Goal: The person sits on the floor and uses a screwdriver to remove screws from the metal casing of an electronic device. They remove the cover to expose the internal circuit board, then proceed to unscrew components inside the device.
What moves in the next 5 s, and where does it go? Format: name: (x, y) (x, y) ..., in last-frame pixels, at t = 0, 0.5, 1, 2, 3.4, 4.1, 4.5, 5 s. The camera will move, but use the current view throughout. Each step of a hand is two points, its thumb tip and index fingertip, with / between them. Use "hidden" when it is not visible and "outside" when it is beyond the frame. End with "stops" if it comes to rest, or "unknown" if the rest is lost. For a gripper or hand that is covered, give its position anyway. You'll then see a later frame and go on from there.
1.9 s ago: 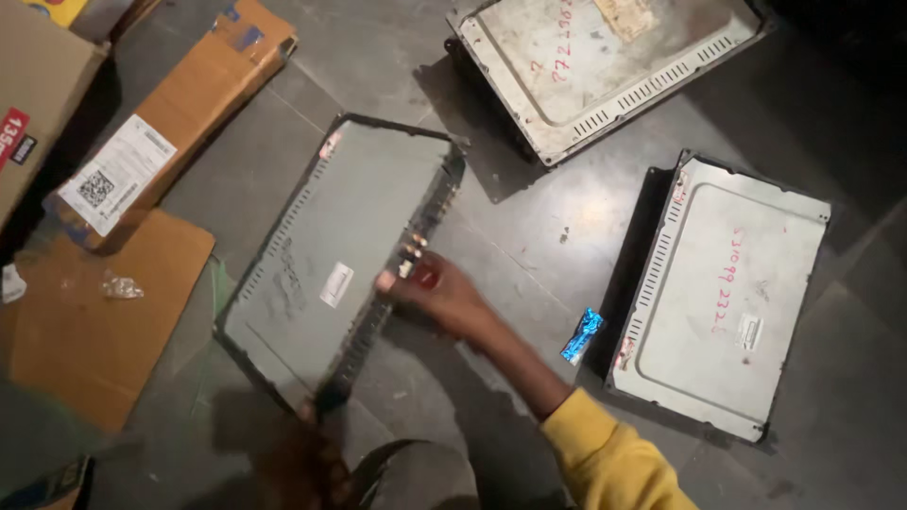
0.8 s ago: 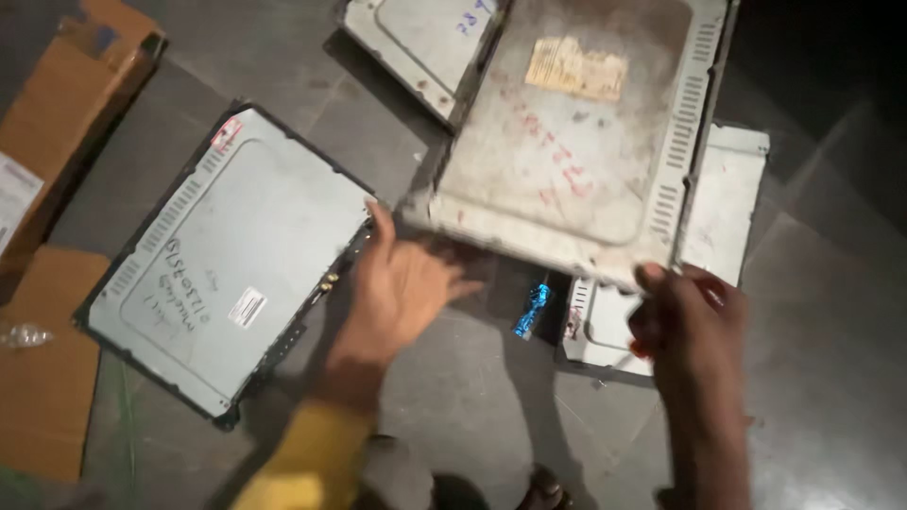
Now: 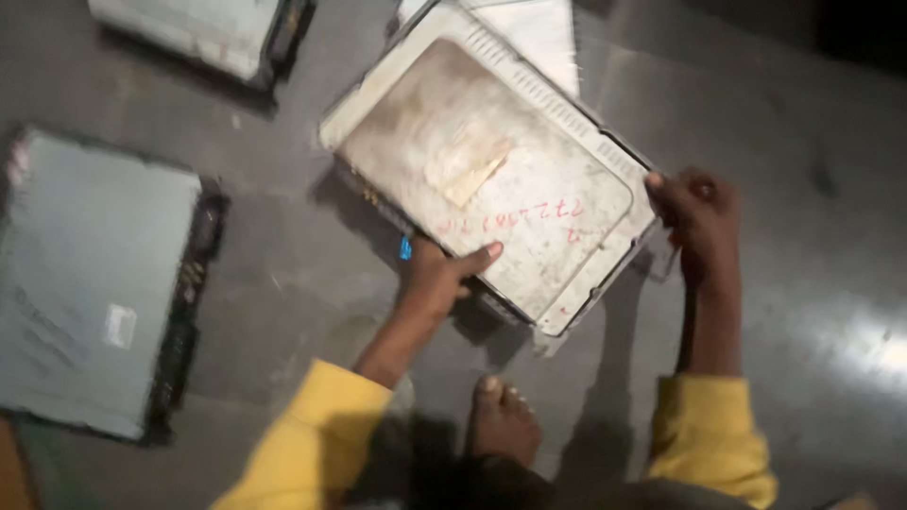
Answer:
amplifier chassis with orange circuit board: (489, 177) (713, 7) outside outside outside outside outside outside
stained metal cover with red numbers: (489, 170) outside outside outside outside outside outside outside
red-handled screwdriver: (683, 227) outside outside outside hidden outside outside outside
left hand: (493, 249)/(463, 219) (756, 63)/(748, 53) outside outside outside outside outside outside
right hand: (653, 184)/(666, 208) outside outside outside unknown

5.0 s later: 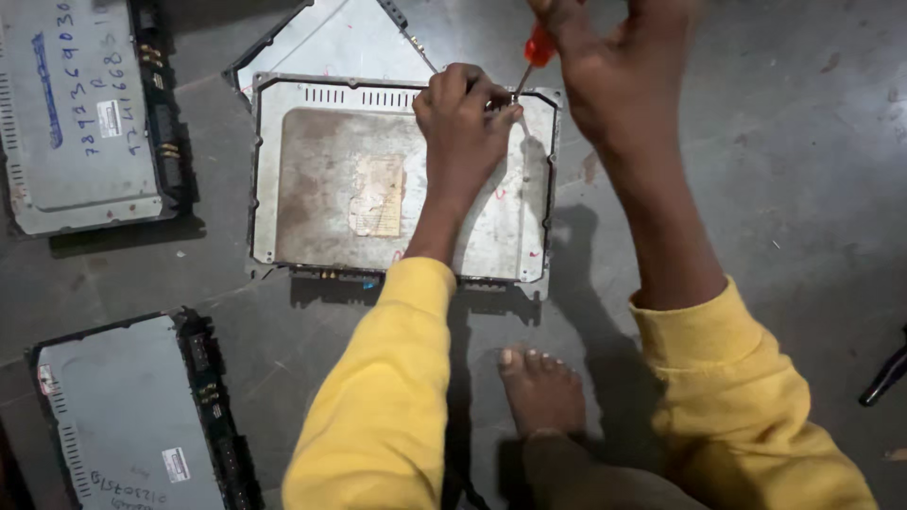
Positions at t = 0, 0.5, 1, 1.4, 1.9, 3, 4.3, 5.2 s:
amplifier chassis with orange circuit board: (404, 181) (407, 184) (413, 173) (405, 196) (405, 221) (426, 282) (415, 226) (413, 196)
stained metal cover with red numbers: (404, 178) (407, 180) (413, 169) (406, 192) (406, 216) (427, 277) (415, 223) (413, 193)
red-handled screwdriver: (539, 48) (528, 37) (582, 63) (635, 277) (576, 309) (589, 306) (582, 223) (611, 206)
left hand: (520, 114)/(505, 100) (522, 107)/(508, 96) (519, 96)/(511, 88) (522, 174)/(514, 169) (487, 285)/(531, 263) (536, 301)/(535, 309) (542, 231)/(547, 199) (543, 222)/(544, 193)
right hand: outside outside/(548, 0) (619, 13)/(628, 25) (630, 257)/(695, 213) (571, 292)/(596, 261) (559, 302)/(580, 269) (561, 187)/(587, 147) (598, 181)/(646, 138)

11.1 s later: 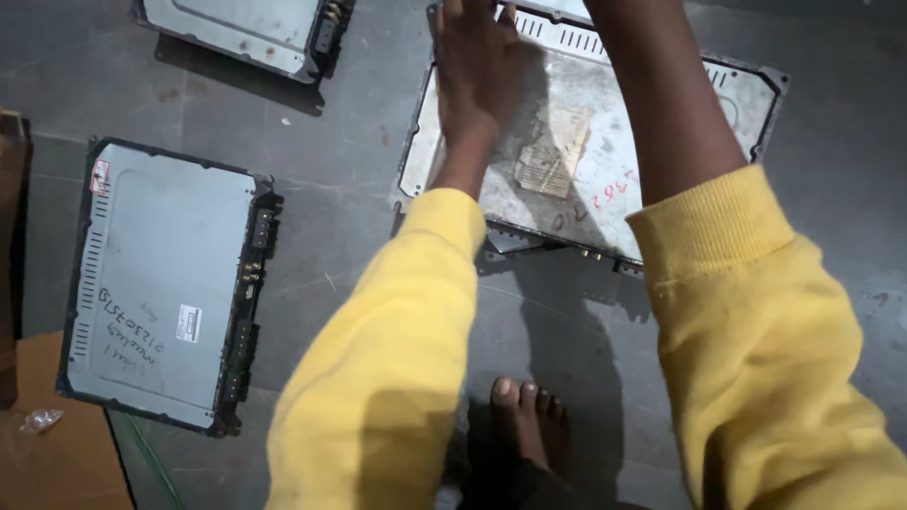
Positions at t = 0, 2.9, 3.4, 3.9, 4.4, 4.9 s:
red-handled screwdriver: hidden hidden hidden hidden (420, 92) (474, 110)
left hand: (524, 30)/(507, 11) (501, 17)/outside (504, 20)/(493, 7) outside (344, 163)/(398, 163) (408, 181)/(421, 179)

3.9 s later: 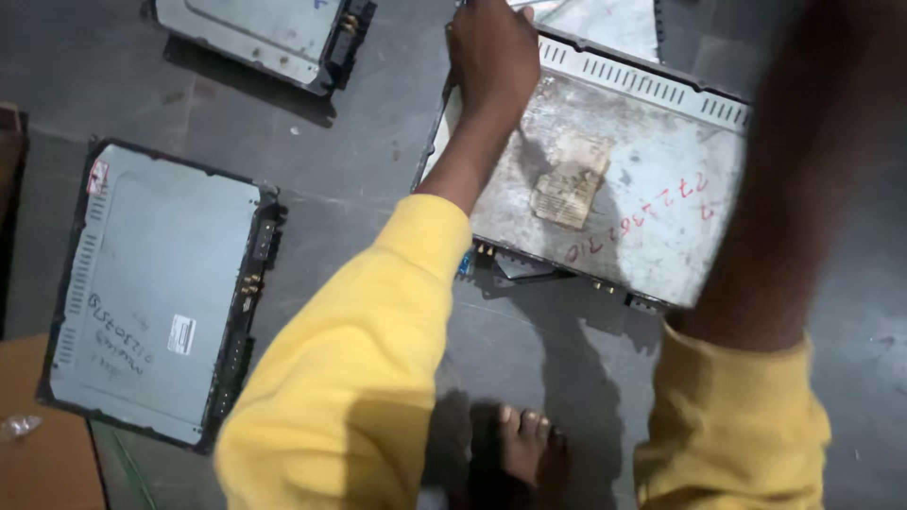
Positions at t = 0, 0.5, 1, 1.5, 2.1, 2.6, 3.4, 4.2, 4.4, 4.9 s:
amplifier chassis with orange circuit board: (602, 170) (623, 178) (610, 182) (602, 176) (598, 174) (592, 172) outside (640, 80) (655, 74) (698, 10)
stained metal cover with red numbers: (602, 167) (628, 181) (607, 182) (607, 173) (600, 168) (602, 165) (658, 37) (620, 141) (633, 129) (669, 94)
red-handled screwdriver: hidden (453, 133) (505, 149) (865, 245) (809, 99) (882, 132) (878, 141) (802, 209) (818, 228) (879, 232)
left hand: (517, 5)/(503, 11) (359, 188)/(413, 188) (423, 207)/(435, 204) (440, 193)/(439, 201) (462, 190)/(463, 203) (450, 132)/(420, 113) outside/(394, 4) (365, 40)/(393, 52) (377, 15)/(397, 49) outside
right hand: outside (487, 78)/(502, 38) (552, 119)/(576, 92) outside/(881, 212) (860, 56)/(841, 91) (845, 122)/(862, 145) outside (904, 144)/(867, 167) outside/(891, 167) outside

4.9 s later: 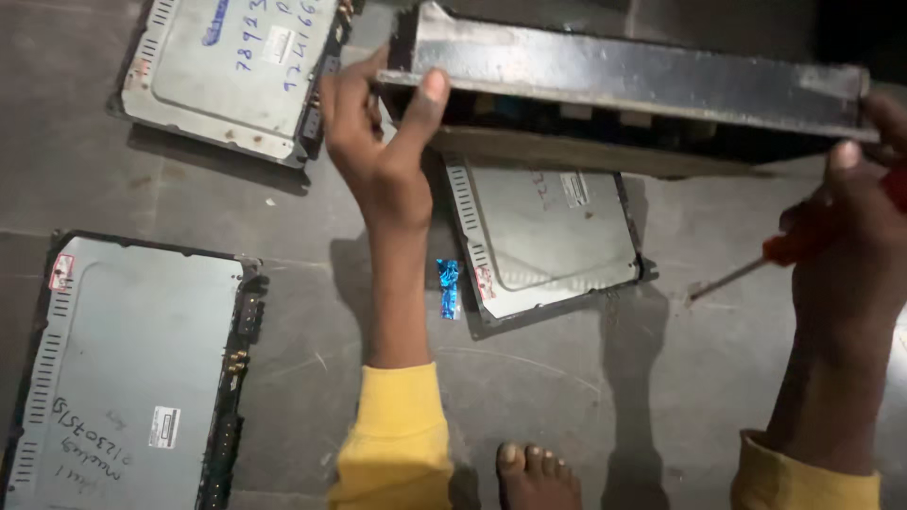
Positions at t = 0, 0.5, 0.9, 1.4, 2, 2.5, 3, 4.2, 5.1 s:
amplifier chassis with orange circuit board: (631, 82) (629, 77) (630, 51) (625, 65) (562, 205) stops
stained metal cover with red numbers: (624, 153) (615, 160) (626, 125) (630, 165) (583, 184) (657, 245) outside (779, 286) (707, 325)
red-handled screwdriver: (801, 244) (766, 245) (762, 213) (794, 230) (775, 202) (895, 332) outside (702, 458) (603, 105)
left hand: (431, 79)/(400, 45) (423, 95)/(396, 48) (430, 35)/(401, 53) (464, 58)/(443, 110) (432, 79)/(422, 148) (423, 63)/(424, 164) (482, 189)/(488, 169) (354, 194)/(352, 185) (552, 189)/(554, 132)
right hand: (835, 168)/(862, 116) (834, 168)/(851, 126) (849, 124)/(798, 137) (828, 112)/(786, 154) (757, 54)/(753, 98) (572, 359)/(594, 339) (510, 476)/(508, 450) (694, 363)/(692, 385) (709, 6)/(673, 67)

